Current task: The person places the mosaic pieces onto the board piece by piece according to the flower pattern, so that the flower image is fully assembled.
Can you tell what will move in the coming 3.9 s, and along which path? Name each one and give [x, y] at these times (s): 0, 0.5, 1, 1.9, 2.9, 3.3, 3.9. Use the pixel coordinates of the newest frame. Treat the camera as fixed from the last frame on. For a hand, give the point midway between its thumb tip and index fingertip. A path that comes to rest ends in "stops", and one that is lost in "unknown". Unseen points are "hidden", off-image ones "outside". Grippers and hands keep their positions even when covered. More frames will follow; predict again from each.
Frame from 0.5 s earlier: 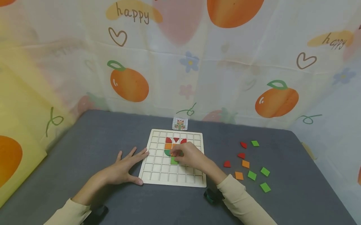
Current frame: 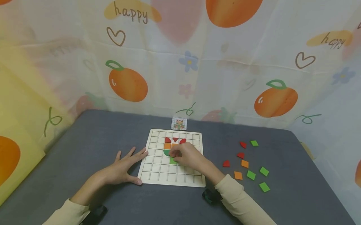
red quarter-circle tile: [227, 164] [227, 164] [227, 164] [226, 164] [215, 159] [205, 158] [191, 159]
right hand: [168, 157] [174, 156] [195, 155] [222, 161] [210, 156] [200, 155] [186, 155]

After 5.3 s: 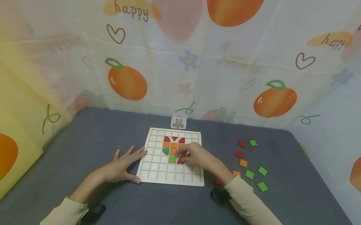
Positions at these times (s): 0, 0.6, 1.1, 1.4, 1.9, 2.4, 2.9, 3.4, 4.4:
red quarter-circle tile: [218, 182] [218, 182] [218, 182] [218, 182] [218, 182] [219, 180] [220, 179] [215, 170] [188, 159]
right hand: [175, 158] [176, 158] [189, 160] [201, 165] [213, 177] [211, 181] [211, 178] [208, 169] [181, 157]

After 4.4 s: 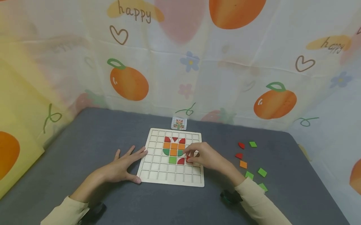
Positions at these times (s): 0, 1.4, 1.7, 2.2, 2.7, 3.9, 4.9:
red quarter-circle tile: [188, 159] [164, 159] stops
right hand: [182, 157] [157, 157] [157, 157] [157, 157] [157, 157] [199, 145] [248, 142]

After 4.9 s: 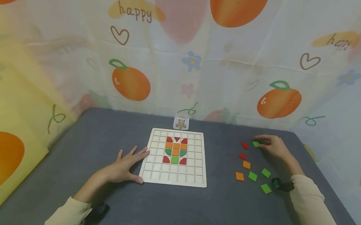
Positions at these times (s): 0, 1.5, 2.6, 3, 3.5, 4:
green square tile: [256, 144] [243, 145] [213, 152] [202, 154] [195, 158] [191, 161]
right hand: [252, 142] [240, 141] [209, 149] [199, 151] [190, 155] [186, 158]

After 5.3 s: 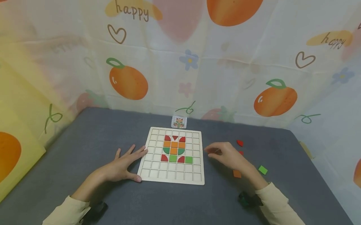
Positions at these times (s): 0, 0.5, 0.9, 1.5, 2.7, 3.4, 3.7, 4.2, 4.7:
green square tile: [263, 170] [263, 170] [263, 170] [263, 169] [237, 160] [214, 157] [206, 156] [195, 155] [184, 153]
right hand: [203, 153] [225, 154] [245, 159] [256, 166] [232, 156] [208, 154] [200, 153] [189, 152] [178, 150]

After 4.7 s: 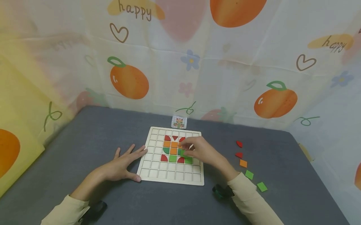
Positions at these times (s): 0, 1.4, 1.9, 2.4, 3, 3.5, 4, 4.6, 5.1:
green square tile: [184, 153] [156, 157] stops
right hand: [178, 151] [151, 153] [151, 154] [151, 153] [166, 152] [190, 149] [225, 147] [241, 162] [244, 171]

